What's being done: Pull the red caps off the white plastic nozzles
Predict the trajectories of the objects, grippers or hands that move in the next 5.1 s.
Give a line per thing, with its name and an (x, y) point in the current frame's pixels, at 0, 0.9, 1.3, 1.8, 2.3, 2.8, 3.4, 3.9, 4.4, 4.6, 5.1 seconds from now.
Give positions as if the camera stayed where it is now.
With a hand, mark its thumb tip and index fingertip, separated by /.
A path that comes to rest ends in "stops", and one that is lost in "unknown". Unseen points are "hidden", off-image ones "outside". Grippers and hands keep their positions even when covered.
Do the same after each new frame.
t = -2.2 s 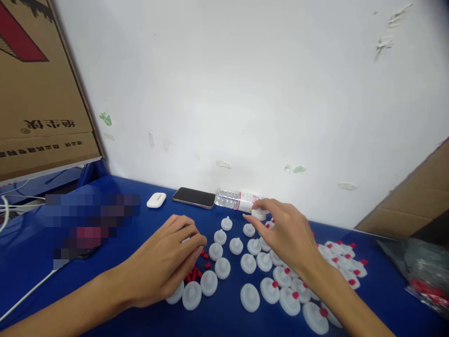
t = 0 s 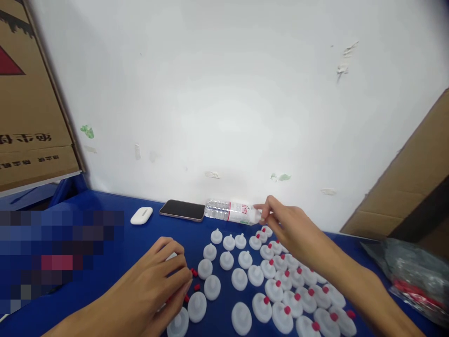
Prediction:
white plastic nozzle: hidden (235, 247) (190, 312) hidden hidden hidden (173, 261) hidden hidden hidden hidden
white plastic nozzle: (262, 307) (262, 307) (262, 307) (262, 307) (262, 307) (262, 307) (262, 307) (262, 307) (262, 307) (261, 310) (229, 262)
left hand: (185, 279)/(185, 300) (185, 277)/(187, 295) (186, 293)/(186, 302) (178, 303)/(173, 324) (182, 276)/(172, 311) (176, 300)/(186, 303) (176, 240)/(157, 275) (188, 262)/(180, 280) (185, 273)/(184, 293) (176, 279)/(191, 286) (176, 285)/(194, 282)
right hand: (264, 217)/(260, 220) (225, 250)/(222, 251) (203, 308)/(197, 310) (189, 304)/(196, 322) (190, 297)/(195, 314) outside/(192, 325) (204, 285)/(210, 304) (227, 245)/(236, 266) (261, 292)/(252, 276) (281, 314)/(260, 299) (241, 261)/(241, 265)

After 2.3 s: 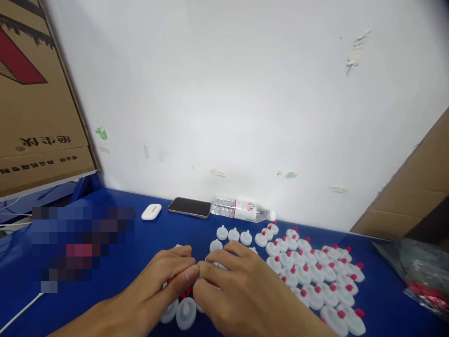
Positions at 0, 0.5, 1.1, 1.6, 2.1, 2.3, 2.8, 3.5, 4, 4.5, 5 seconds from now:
white plastic nozzle: (267, 302) (267, 302) (267, 302) (267, 302) (267, 302) (266, 303) (235, 255) (206, 288) (201, 293) hidden hidden
left hand: (191, 266)/(181, 298) (186, 288)/(194, 292) (184, 233)/(167, 265) (196, 255)/(189, 271) (193, 265)/(192, 283) (185, 270)/(198, 277) (185, 275)/(201, 272) (191, 293)/(192, 303) (186, 293)/(190, 314) (186, 260)/(155, 296) (201, 276)/(208, 267)
right hand: (198, 285)/(203, 302) outside/(200, 311) (211, 275)/(217, 292) (233, 240)/(242, 260) (267, 286)/(258, 270) (287, 308)/(265, 293) (246, 255)/(247, 259) (186, 305)/(193, 295) (182, 322)/(190, 290) (224, 253)/(210, 250) (223, 261)/(209, 230)

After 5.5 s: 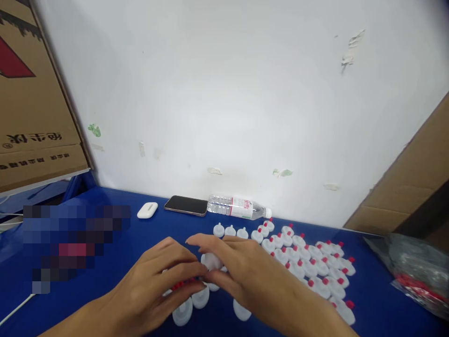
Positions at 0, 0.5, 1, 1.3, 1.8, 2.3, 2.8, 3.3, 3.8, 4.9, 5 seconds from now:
white plastic nozzle: (211, 262) (190, 226) (181, 237) stops
white plastic nozzle: hidden hidden hidden (268, 261) (269, 244) (236, 298) (199, 295) (209, 278) (201, 282) (196, 248) (193, 227)
left hand: (195, 279)/(206, 275) (177, 232)/(187, 230) (165, 229)/(185, 236) (154, 235)/(184, 240) (167, 239)/(183, 247) (189, 306)/(208, 302) (212, 306)/(200, 313) (203, 301)/(196, 295) (183, 278)/(189, 294) (184, 251)/(196, 247) (180, 232)/(188, 227)
right hand: (211, 272)/(187, 245) (225, 239)/(209, 223) (251, 227)/(242, 228) (269, 248)/(267, 242) (277, 238)/(275, 243) (248, 291)/(242, 289) (203, 302)/(193, 292) (207, 290)/(195, 277) (196, 302)/(176, 258) (206, 271)/(186, 231) (207, 264)/(194, 223)

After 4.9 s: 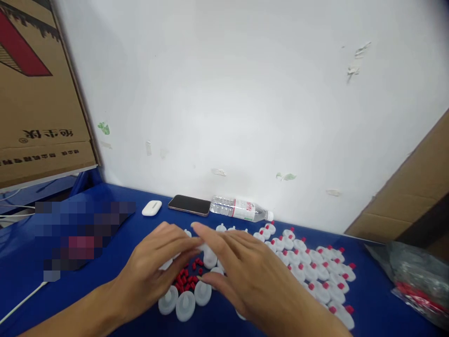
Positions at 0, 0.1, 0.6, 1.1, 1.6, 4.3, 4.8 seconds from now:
white plastic nozzle: (203, 245) (200, 225) (187, 225) stops
white plastic nozzle: (282, 307) (282, 307) (282, 307) (282, 307) (282, 307) hidden (219, 326)
left hand: (191, 248)/(202, 245) (186, 230)/(194, 225) (182, 221)/(189, 218) (178, 216)/(185, 212) (180, 234)/(196, 232) (193, 272)/(189, 287) (210, 323)/(208, 331)
right hand: (211, 269)/(195, 229) (213, 262)/(202, 222) (224, 255)/(202, 236) (239, 235)/(222, 228) (277, 270)/(268, 256) unknown

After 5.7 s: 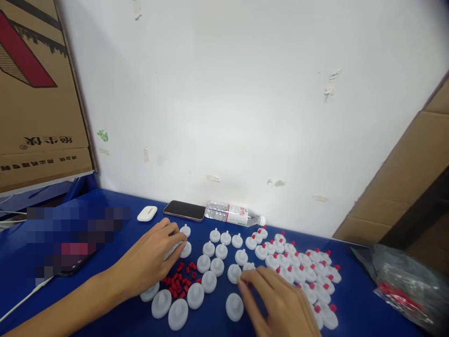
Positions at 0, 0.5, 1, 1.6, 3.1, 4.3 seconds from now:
white plastic nozzle: (286, 323) (286, 323) (286, 323) (286, 323) (213, 319) (267, 272)
left hand: (184, 241)/(184, 250) (184, 247)/(195, 245) (186, 246)/(189, 255) (189, 243)/(188, 255) (213, 315)/(208, 319) (187, 258)/(183, 273)
right hand: (244, 284)/(240, 284) (255, 272)/(250, 269) (274, 258)/(273, 267) (268, 259)/(272, 271) unknown

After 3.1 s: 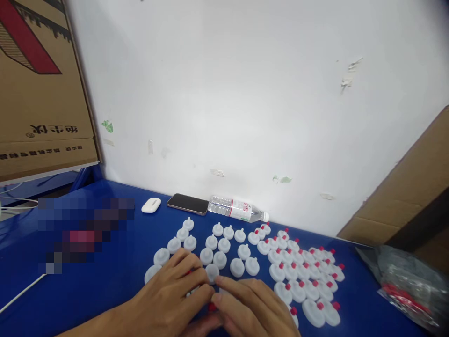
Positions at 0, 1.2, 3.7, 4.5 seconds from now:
white plastic nozzle: (216, 310) (270, 267) (219, 308) (218, 322)
left hand: (217, 307)/(211, 310) (190, 250)/(186, 264) (205, 311)/(210, 334) (194, 254)/(188, 274)

